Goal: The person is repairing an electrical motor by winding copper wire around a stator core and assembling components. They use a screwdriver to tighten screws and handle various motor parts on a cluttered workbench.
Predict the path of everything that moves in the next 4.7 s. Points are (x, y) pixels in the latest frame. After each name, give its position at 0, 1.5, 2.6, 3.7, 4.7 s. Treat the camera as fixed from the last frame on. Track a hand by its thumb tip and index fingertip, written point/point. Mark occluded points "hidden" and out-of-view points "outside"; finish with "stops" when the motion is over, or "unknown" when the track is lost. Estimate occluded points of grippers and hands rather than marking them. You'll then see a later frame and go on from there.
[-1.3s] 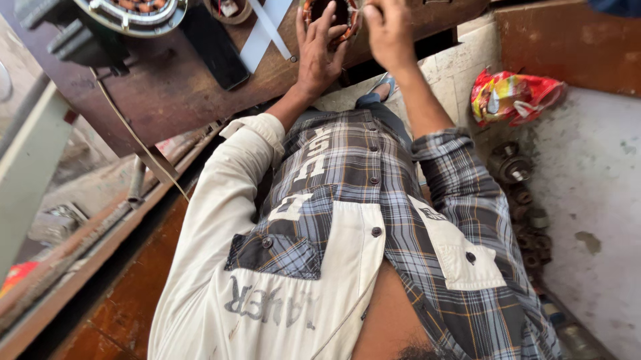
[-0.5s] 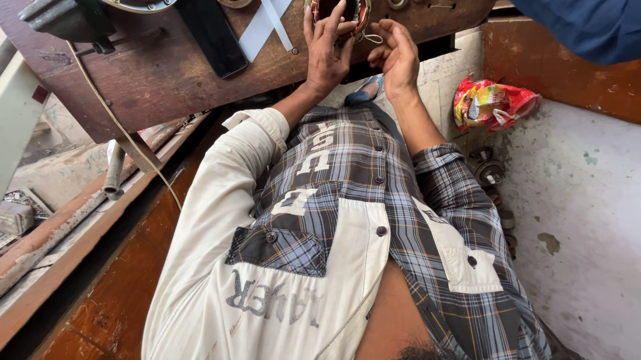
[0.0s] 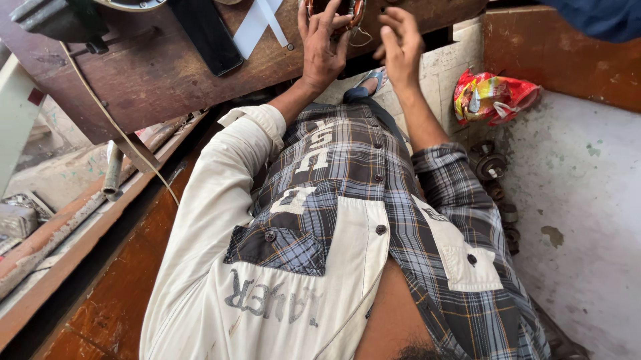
small copper-wound stator: (333, 5) (329, 0) (340, 2) (339, 14) outside
white binding string: (362, 39) hidden (350, 40) (349, 46) hidden
left hand: (347, 32)/(336, 0) (346, 33)/outside (347, 36)/outside (345, 44)/(344, 28) (347, 39)/(360, 12)
right hand: (389, 32)/(391, 15) (373, 5)/(372, 6) (359, 38)/(363, 56) (356, 40)/(369, 56) (358, 47)/(368, 35)

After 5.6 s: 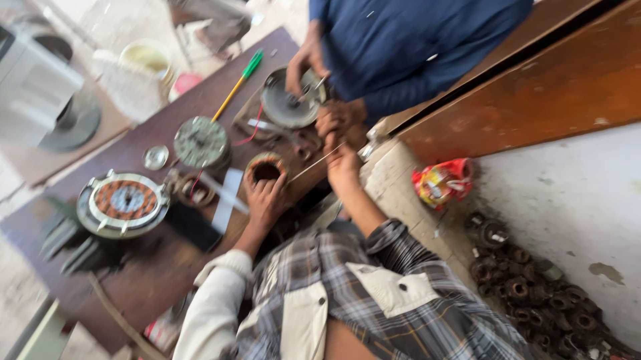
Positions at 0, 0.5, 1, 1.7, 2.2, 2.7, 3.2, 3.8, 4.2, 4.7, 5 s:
white binding string: (312, 165) (309, 174) (305, 183) (297, 180) (296, 179) (295, 178) (294, 179) (289, 183) (298, 171) (297, 164) (299, 171)
left hand: (284, 185)/(284, 172) (290, 186)/(275, 166) (283, 182)/(269, 162) (282, 183)/(269, 163) (285, 182)/(268, 162) (283, 183)/(283, 170) (291, 183)/(285, 172) (289, 186)/(280, 175) (282, 188)/(277, 184) (282, 191)/(274, 177) (288, 180)/(275, 160)
right hand: (343, 136)/(339, 133) (283, 170)/(280, 167) (312, 172)/(314, 172) (304, 179)/(305, 177) (284, 176)/(284, 168) (309, 168)/(311, 167) (296, 175)/(306, 174) (294, 180)/(307, 180) (311, 171)/(313, 167) (310, 138)/(310, 134) (288, 159)/(286, 156)

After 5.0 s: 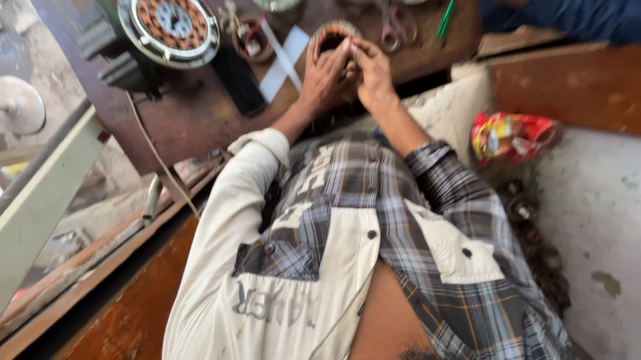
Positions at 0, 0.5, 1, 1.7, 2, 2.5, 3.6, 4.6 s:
small copper-wound stator: (335, 45) (336, 51) (334, 50) (336, 45) (334, 42) (337, 48) (343, 41) (349, 38)
white binding string: (366, 67) (363, 83) (362, 81) (348, 64) (360, 69) (355, 72) (346, 88) hidden
left hand: (350, 75)/(344, 42) (348, 74)/(341, 40) (349, 73)/(342, 40) (349, 73)/(331, 36) (348, 72)/(341, 45) (347, 75)/(354, 65) (342, 81)/(349, 62) (370, 47)/(366, 26)
right hand: (357, 46)/(355, 41) (377, 76)/(376, 76) (376, 78)/(375, 79) (351, 55)/(351, 51) (379, 48)/(376, 50) (364, 74)/(376, 94) (352, 78)/(365, 96) (351, 84)/(353, 102)

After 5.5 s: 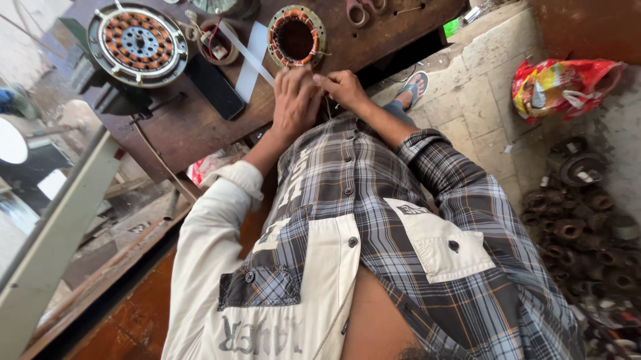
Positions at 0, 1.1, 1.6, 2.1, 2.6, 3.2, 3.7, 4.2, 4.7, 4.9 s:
white binding string: (320, 66) (315, 69) (308, 63) (310, 56) (312, 63) (305, 72) (303, 81) (306, 81) (305, 69) (307, 73)
left hand: (323, 91)/(320, 76) (311, 73)/(309, 70) (307, 77)/(302, 76) (308, 77)/(308, 71) (308, 79)/(308, 73) (304, 76)/(307, 69) (305, 81)/(301, 86) stops
right hand: (322, 78)/(326, 90) (316, 84)/(327, 91) (316, 75)/(326, 80) (319, 49)/(321, 40) (319, 57)/(324, 49) (312, 77)/(313, 73) (309, 80)/(314, 77) (307, 75)/(313, 71) (309, 58)/(315, 55) (311, 49)/(317, 46)

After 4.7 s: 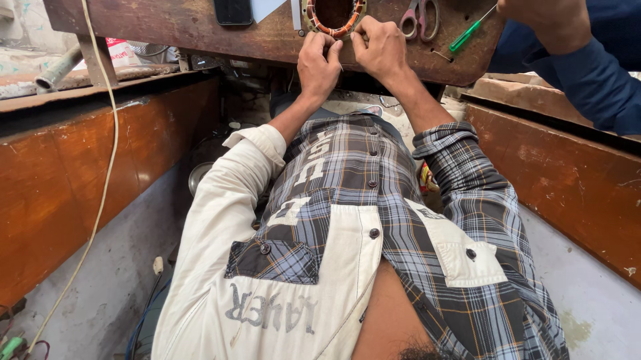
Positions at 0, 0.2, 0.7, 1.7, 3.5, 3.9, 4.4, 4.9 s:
small copper-wound stator: (335, 9) (335, 9) (329, 10) (352, 15) (361, 39) (291, 65) stops
white binding string: (343, 38) (342, 43) (337, 42) (327, 40) hidden hidden hidden hidden
scissors with reddish handles: (420, 13) (420, 13) (409, 9) (363, 85) (333, 17) stops
metal bearing puller with cross handles: hidden hidden outside outside hidden (396, 19) (394, 54) (416, 68)
left hand: (337, 42)/(331, 48) (334, 43)/(328, 48) (348, 40)/(336, 27) (318, 29)/(317, 34) (362, 38)/(359, 26) (385, 43)/outside (364, 38)/(372, 46) (392, 54)/(399, 35)
right hand: (355, 31)/(361, 33) (364, 25)/(370, 27) (405, 28)/(415, 15) (381, 125)/(364, 97) unknown

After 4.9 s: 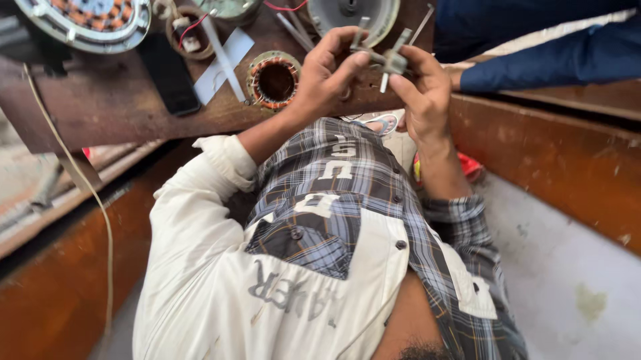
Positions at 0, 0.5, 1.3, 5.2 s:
metal bearing puller with cross handles: (386, 60) (393, 67) (402, 75) hidden
left hand: (360, 57)/(362, 40) (375, 55)/(376, 30) (389, 53)/(390, 35) unknown
right hand: (392, 80)/(398, 50) (397, 90)/(409, 61) (405, 95)/(409, 81) (346, 67)/(351, 59)

